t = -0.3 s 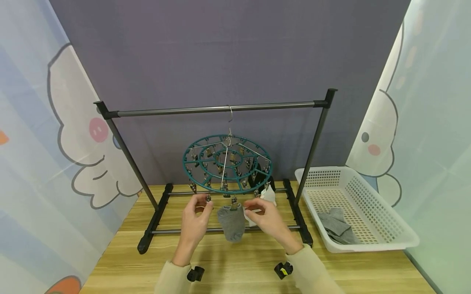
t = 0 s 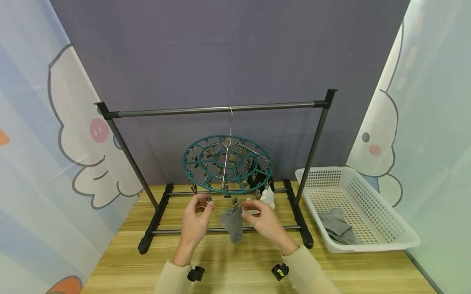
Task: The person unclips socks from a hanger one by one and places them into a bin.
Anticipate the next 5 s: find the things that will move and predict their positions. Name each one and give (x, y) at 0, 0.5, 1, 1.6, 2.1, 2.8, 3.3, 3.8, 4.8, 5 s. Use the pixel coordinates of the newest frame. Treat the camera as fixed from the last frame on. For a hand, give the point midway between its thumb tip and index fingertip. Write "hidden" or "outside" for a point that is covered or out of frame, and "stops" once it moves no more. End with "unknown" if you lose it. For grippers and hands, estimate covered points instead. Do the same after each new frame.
gray sock: (233, 223) (234, 227) (235, 227) (235, 229) (238, 233) (239, 236) (237, 237) (236, 239) (249, 238) (254, 235)
left hand: (210, 202) (210, 202) (210, 202) (206, 201) (225, 207) (235, 208) (236, 210) (235, 211) (227, 206) (226, 205)
right hand: (241, 212) (238, 215) (239, 218) (239, 219) (239, 220) (239, 221) (237, 223) (236, 224) (251, 226) (257, 224)

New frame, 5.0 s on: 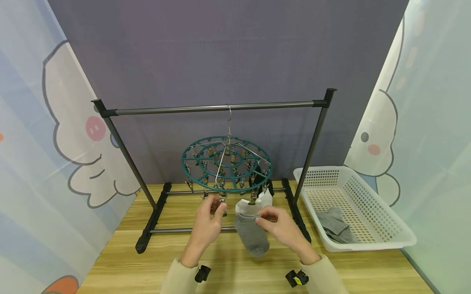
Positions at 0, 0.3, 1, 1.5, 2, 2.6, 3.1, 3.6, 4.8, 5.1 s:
gray sock: (252, 234) (260, 230) (284, 214) (311, 206) (328, 207) (334, 215) (342, 218) (340, 222) stops
left hand: (224, 204) (221, 204) (212, 203) (208, 202) (205, 201) stops
right hand: (255, 223) (265, 218) (294, 202) (326, 191) (343, 194) (350, 203) (358, 206) (352, 205) (283, 194) (270, 196)

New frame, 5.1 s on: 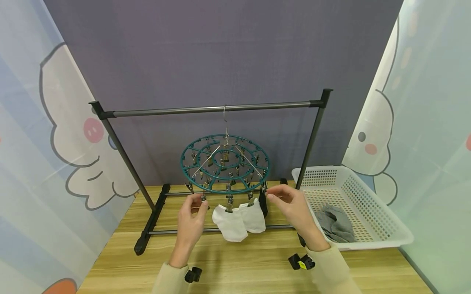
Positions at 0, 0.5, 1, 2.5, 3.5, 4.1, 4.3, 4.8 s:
white sock: (230, 224) (230, 224) (233, 224) (235, 231) (237, 237) stops
left hand: (202, 201) (203, 201) (204, 202) (201, 202) (229, 209) (232, 209) stops
right hand: (268, 197) (251, 206) (242, 213) (235, 219) (234, 223) (234, 224) stops

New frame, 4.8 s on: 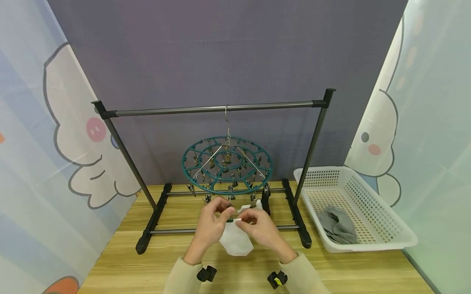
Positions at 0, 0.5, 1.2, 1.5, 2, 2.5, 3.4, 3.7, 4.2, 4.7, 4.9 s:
white sock: (236, 239) (244, 238) (259, 228) (271, 221) (293, 210) (317, 202) (339, 216) (339, 222) stops
left hand: (233, 213) (228, 210) (222, 206) (219, 206) (216, 204) (212, 204) stops
right hand: (234, 227) (245, 229) (266, 218) (279, 210) (305, 196) (333, 188) (351, 203) (355, 207) (332, 202) (304, 204) (295, 203)

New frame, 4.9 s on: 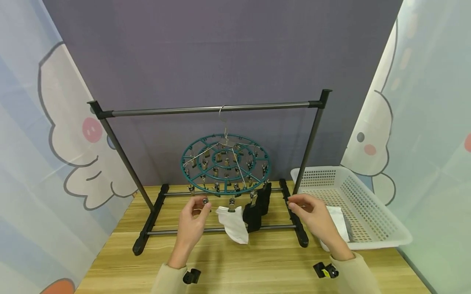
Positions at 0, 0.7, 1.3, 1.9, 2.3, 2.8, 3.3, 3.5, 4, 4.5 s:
white sock: (234, 225) (234, 225) (234, 225) (232, 222) (231, 220) (231, 224) (227, 234) (227, 230) (235, 233) (236, 233)
right hand: (291, 205) (260, 210) (243, 219) (241, 214) (238, 213) (234, 212) (234, 220) stops

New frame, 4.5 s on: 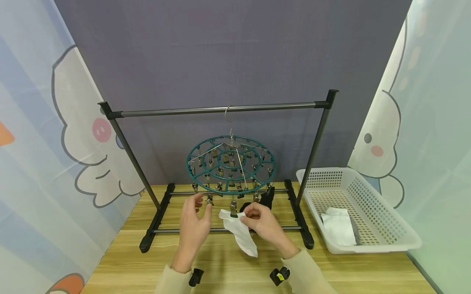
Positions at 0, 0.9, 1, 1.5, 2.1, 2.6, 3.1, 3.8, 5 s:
white sock: (241, 233) (242, 238) (240, 238) (236, 239) (239, 240) (249, 239) (264, 232) (295, 216) (343, 215)
left hand: (206, 203) (233, 207) (233, 208) (235, 210) (236, 210) (231, 206) (224, 205) (218, 205) (214, 203)
right hand: (240, 220) (239, 224) (239, 224) (238, 225) (237, 229) (250, 230) (269, 223) (306, 204) (356, 203)

